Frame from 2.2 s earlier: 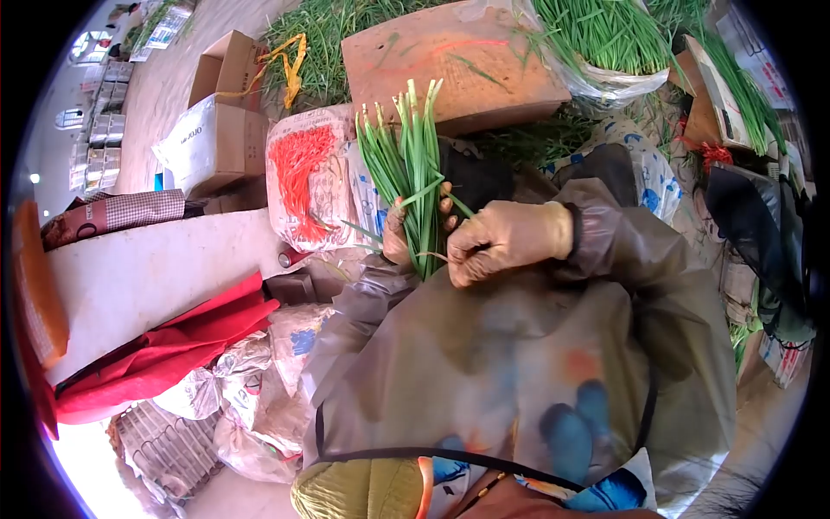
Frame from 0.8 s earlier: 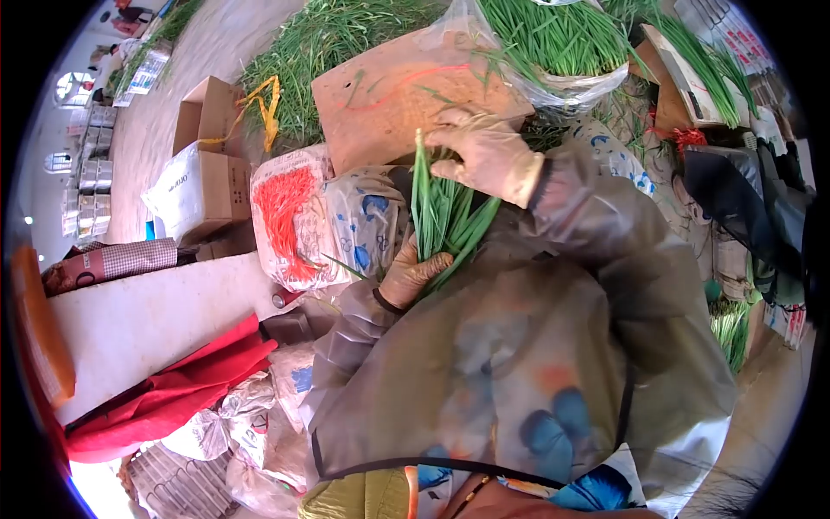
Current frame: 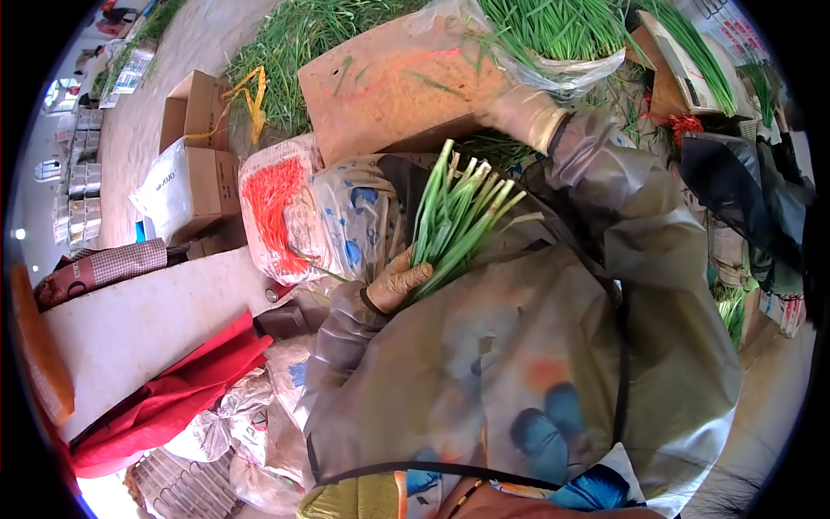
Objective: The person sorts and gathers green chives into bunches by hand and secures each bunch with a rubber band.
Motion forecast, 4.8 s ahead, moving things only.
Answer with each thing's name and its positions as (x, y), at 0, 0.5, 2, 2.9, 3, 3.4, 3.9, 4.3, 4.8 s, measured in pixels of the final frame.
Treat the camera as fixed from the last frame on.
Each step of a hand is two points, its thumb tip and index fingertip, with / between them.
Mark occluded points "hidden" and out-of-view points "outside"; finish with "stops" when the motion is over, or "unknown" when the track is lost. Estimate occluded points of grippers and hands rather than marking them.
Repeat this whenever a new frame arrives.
bunch of green chives: (454, 223) (414, 215) (401, 203) (418, 206) (420, 209) (422, 207) (405, 196) (447, 171) (475, 124)
left hand: (429, 267)/(445, 240) (391, 255)/(425, 254) (400, 255)/(400, 209) (432, 256)/(425, 215) (432, 261)/(424, 220) (425, 267)/(419, 222) (415, 250)/(405, 193) (454, 226)/(440, 183) (390, 194)/(373, 152)
right hand: (475, 127)/(472, 120) (502, 102)/(501, 101) (407, 131)/(396, 135) (430, 180)/(429, 159) (427, 178)/(423, 158) (444, 124)/(443, 112) (436, 98)/(420, 113) (442, 110)/(423, 106) (496, 13)/outside

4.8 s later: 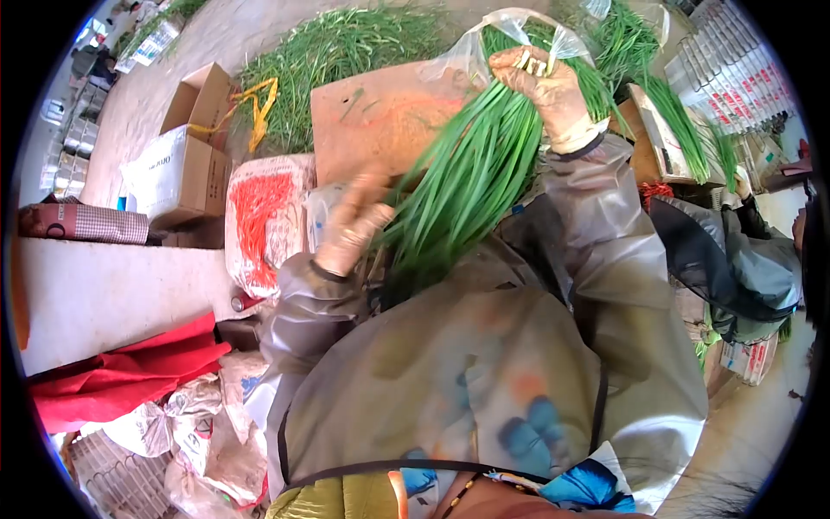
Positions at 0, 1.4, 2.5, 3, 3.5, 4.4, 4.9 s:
bunch of green chives: (473, 162) (421, 124) (417, 108) (433, 94) stops
bunch of green chives: hidden hidden hidden hidden hidden (528, 71) (547, 62)
left hand: (388, 212)/(379, 174) (486, 171)/(501, 156) (299, 112)/(297, 108) (370, 90)/(373, 88) (400, 89)/(403, 90) (443, 102)/(444, 99) (533, 118)/(541, 72)
right hand: (509, 76)/(502, 62) (498, 103)/(486, 97) (402, 115)/(405, 102) (523, 107)/(530, 114) (510, 111)/(514, 115) (547, 98)/(549, 102) (570, 109)/(565, 113)

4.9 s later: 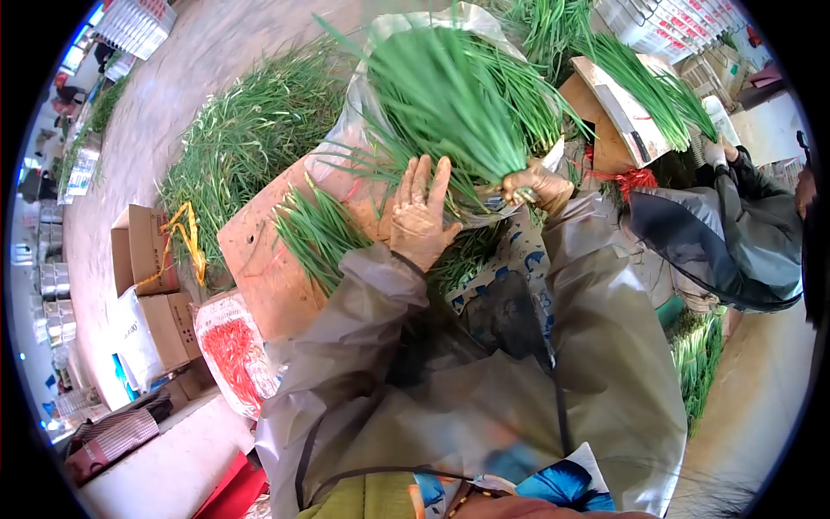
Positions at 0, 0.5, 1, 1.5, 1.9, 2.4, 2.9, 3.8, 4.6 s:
bunch of green chives: (454, 114) (430, 189) (382, 234) (405, 334) (331, 409) (330, 427) (357, 430) (375, 412) (377, 438)
left hand: (456, 221)/(446, 159) (439, 188)/(468, 155) (364, 192)/(366, 174) (407, 322)/(414, 310) (347, 447)/(344, 414) (354, 464)/(347, 438) (374, 465)/(362, 431) (381, 450)/(357, 410) (354, 468)/(384, 439)
right hand: (505, 183)/(500, 182) (501, 166)/(494, 160) (401, 300)/(413, 235) (427, 358)/(431, 333) (400, 274)/(375, 251) (392, 305)/(398, 289) (428, 305)/(429, 300) (381, 429)/(345, 399) (389, 357)/(386, 352)

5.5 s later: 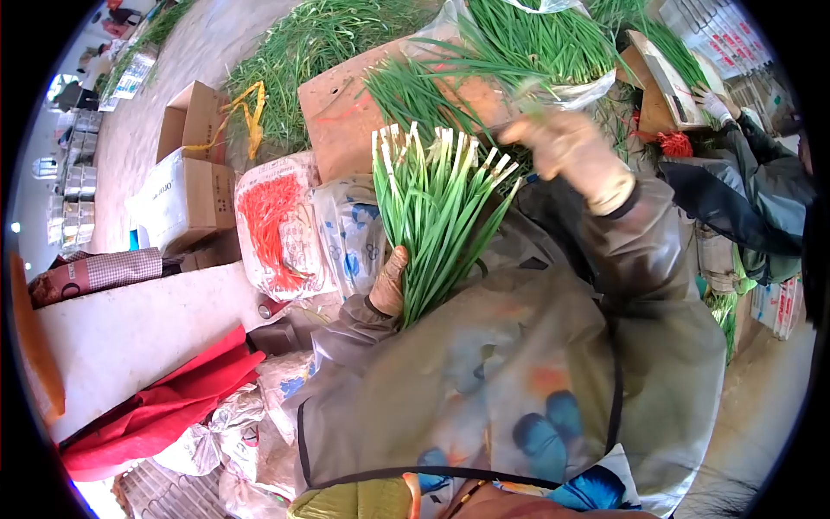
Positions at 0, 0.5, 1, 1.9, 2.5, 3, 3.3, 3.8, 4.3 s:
bunch of green chives: (434, 218) (444, 219) (452, 229) (444, 224) (439, 221) (440, 223) (438, 221) (428, 218) (407, 218)
right hand: (528, 130)/(513, 130) (518, 115)/(524, 89) (501, 124)/(504, 117) (560, 102)/(560, 93) (595, 186)/(573, 178) (511, 149)/(513, 142) (502, 234)/(490, 211) (484, 171)/(484, 175) (605, 80)/(604, 76)

